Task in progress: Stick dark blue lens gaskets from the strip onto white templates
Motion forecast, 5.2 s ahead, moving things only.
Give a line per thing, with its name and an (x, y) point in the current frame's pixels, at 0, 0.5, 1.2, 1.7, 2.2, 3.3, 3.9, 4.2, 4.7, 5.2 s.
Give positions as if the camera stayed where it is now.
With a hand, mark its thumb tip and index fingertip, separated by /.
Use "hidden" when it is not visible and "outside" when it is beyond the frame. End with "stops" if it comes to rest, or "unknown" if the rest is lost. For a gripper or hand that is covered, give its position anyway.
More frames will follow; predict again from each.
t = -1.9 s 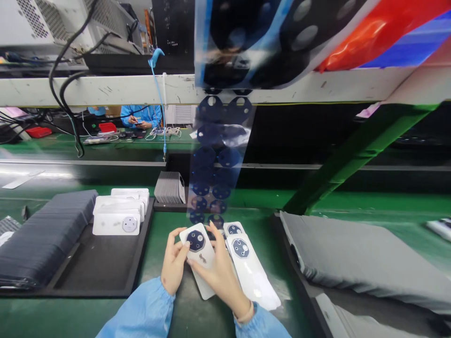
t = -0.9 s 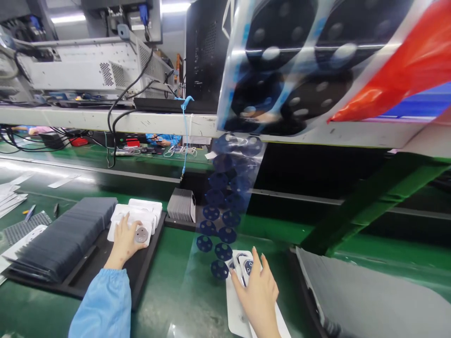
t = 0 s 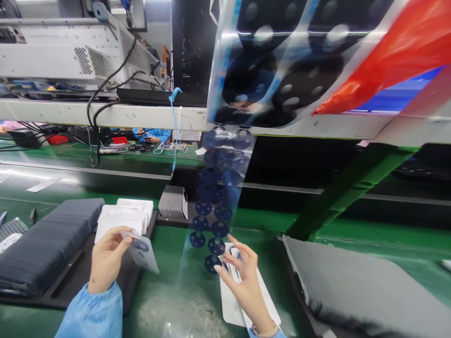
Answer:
white phone-shaped template: (141, 252) (179, 302) (183, 292) (187, 281) (199, 292) (206, 289) stops
dark blue lens gasket: (211, 264) (210, 262) (207, 270) (216, 260) (200, 269) (203, 264) stops
clear strip of dark blue gaskets: (218, 195) (220, 191) (216, 182) stops
left hand: (135, 234)/(133, 230) (192, 265)/(196, 261) (187, 252)/(187, 249) (184, 248)/(185, 245) (192, 259)/(193, 257) (197, 267)/(199, 251) stops
right hand: (221, 265)/(233, 244) (215, 267)/(212, 258) (211, 273)/(206, 279) (220, 260)/(224, 262) (208, 271)/(210, 271) (209, 267)/(211, 269) stops

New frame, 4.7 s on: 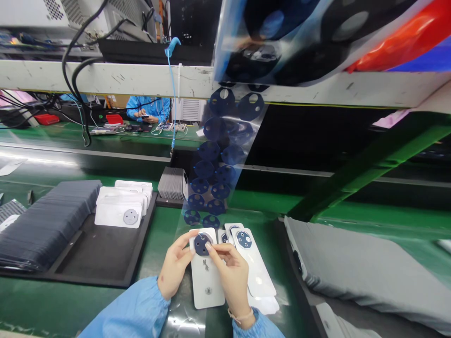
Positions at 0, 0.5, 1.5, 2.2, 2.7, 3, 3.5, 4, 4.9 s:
white phone-shaped template: (206, 269) (205, 268) (200, 263) (199, 267) (202, 276) (203, 277) (205, 277) (198, 280) (201, 265)
dark blue lens gasket: (203, 244) (202, 245) (196, 240) (195, 243) (201, 251) (202, 251) (205, 255) (200, 253) (198, 245)
left hand: (198, 248)/(198, 232) (197, 248)/(198, 233) (195, 245)/(190, 229) (196, 246)/(183, 242) (196, 246)/(190, 248) (196, 245)/(189, 234) (203, 251)/(200, 247) (199, 244)/(196, 242) (192, 239)/(185, 241)
right hand: (208, 247)/(210, 249) (208, 247)/(209, 250) (204, 249)/(211, 236) (203, 249)/(200, 246) (203, 247)/(204, 253) (210, 248)/(203, 248) (206, 246)/(203, 248) (208, 250)/(201, 240) (192, 259)/(206, 231)

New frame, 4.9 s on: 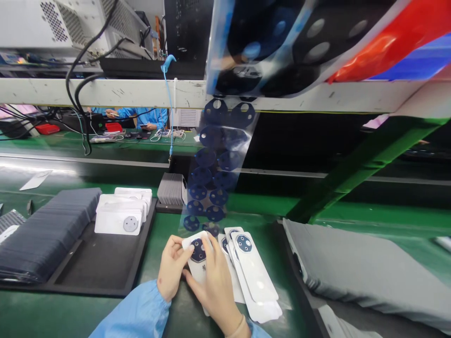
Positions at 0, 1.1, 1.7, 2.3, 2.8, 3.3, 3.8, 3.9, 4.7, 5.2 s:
white phone-shaped template: (202, 270) (245, 268) (257, 271) stops
white phone-shaped template: (118, 221) (111, 227) (159, 257) (178, 287) (185, 293) (180, 288) (183, 288) stops
dark blue lens gasket: (198, 250) (240, 247) (246, 248) stops
clear strip of dark blue gaskets: (216, 169) (216, 169) (216, 169) (221, 179) (223, 179) (222, 180) (217, 178) stops
left hand: (192, 245)/(185, 247) (134, 223)/(127, 216) (158, 222)/(158, 223) (194, 251)/(199, 247) (201, 269)/(206, 261) (192, 253)/(198, 248) (195, 262)/(201, 257) (197, 267)/(204, 261) (197, 269)/(204, 261) (199, 274)/(206, 265)
right hand: (192, 265)/(206, 236) (229, 241)/(237, 228) (211, 244)/(217, 229) (208, 248)/(214, 228) (212, 252)/(210, 247) (204, 252)/(209, 234) (208, 253)/(206, 237) (211, 253)/(207, 241) (210, 254)/(206, 240) (216, 254)/(213, 256)

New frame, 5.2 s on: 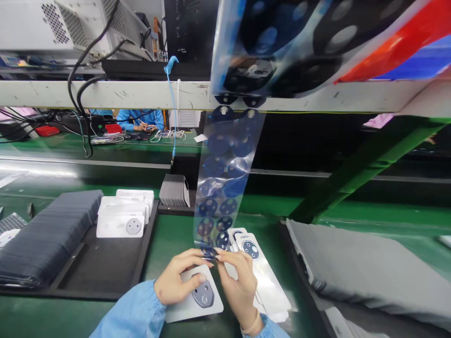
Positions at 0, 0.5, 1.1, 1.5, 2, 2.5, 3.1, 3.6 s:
white phone-shaped template: (192, 295) (178, 289) (188, 275) (209, 278) (211, 278) stops
left hand: (205, 277)/(212, 268) (191, 253)/(197, 241) (185, 242)/(180, 237) (197, 250)/(194, 237) (199, 254)/(199, 239) stops
right hand: (222, 256)/(219, 259) (206, 263)/(204, 267) (215, 253)/(224, 258) (209, 256)/(221, 263) stops

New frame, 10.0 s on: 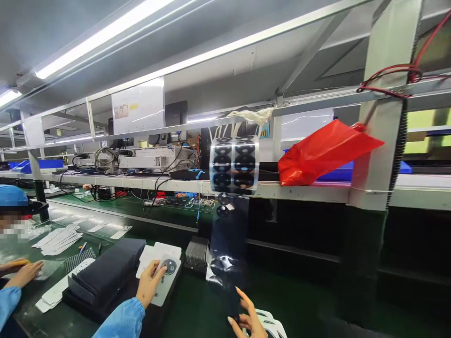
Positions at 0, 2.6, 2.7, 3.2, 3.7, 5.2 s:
white phone-shaped template: (163, 280) (217, 322) (214, 318) (207, 309) (208, 313) outside
clear strip of dark blue gaskets: (228, 249) hidden hidden (231, 238) stops
left hand: (167, 266)/(166, 266) (211, 305)/(217, 314) (210, 300)/(215, 310) (207, 291)/(211, 299) (207, 296)/(209, 296) (214, 312)/(220, 311)

